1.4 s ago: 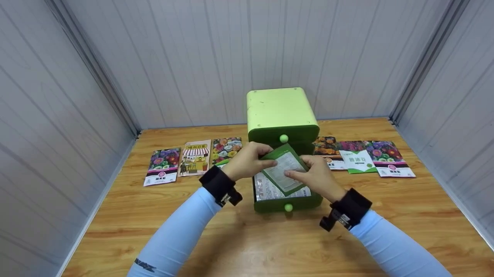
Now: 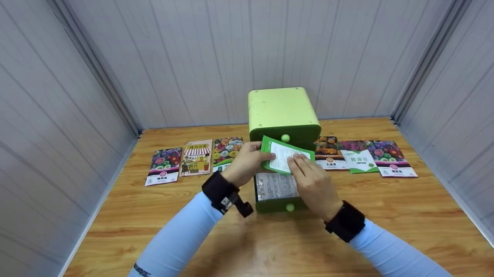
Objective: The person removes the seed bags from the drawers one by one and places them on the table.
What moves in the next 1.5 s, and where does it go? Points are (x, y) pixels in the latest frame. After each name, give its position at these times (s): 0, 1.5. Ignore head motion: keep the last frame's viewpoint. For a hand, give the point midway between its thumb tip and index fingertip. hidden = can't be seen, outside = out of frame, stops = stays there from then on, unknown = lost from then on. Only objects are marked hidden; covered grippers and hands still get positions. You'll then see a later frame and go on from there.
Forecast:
green and white seed bag with pink flowers: (286, 157) (350, 153)
left hand: (275, 150) (245, 123)
right hand: (290, 162) (354, 156)

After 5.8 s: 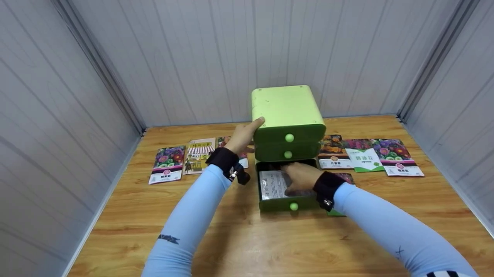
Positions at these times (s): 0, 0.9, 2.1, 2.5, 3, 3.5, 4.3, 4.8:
seed bag with striped awning picture: (278, 185) (279, 185) (282, 191) (288, 185) (289, 171) (290, 167) (294, 165) (290, 185)
left hand: (259, 121) (260, 122) (259, 120) (246, 122) (250, 142) (271, 155) (280, 159) (277, 170)
right hand: (281, 184) (287, 182) (297, 187) (302, 178) (296, 169) (300, 163) (297, 168) (292, 168)

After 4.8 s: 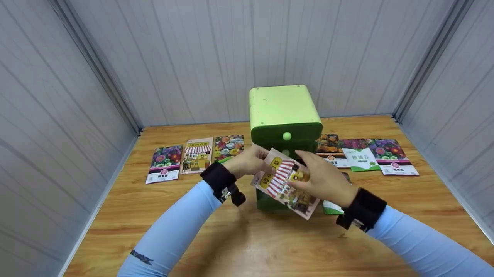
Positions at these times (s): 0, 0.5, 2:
seed bag with striped awning picture: (287, 183) (286, 185) (346, 166)
left hand: (275, 169) (277, 170) (249, 124)
right hand: (289, 167) (295, 188) (356, 169)

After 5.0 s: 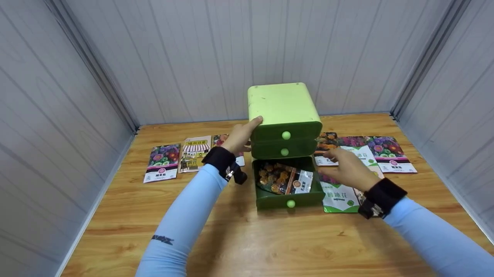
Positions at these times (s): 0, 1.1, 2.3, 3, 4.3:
right hand: (319, 162) (287, 181) (286, 176) (290, 177) (290, 170)

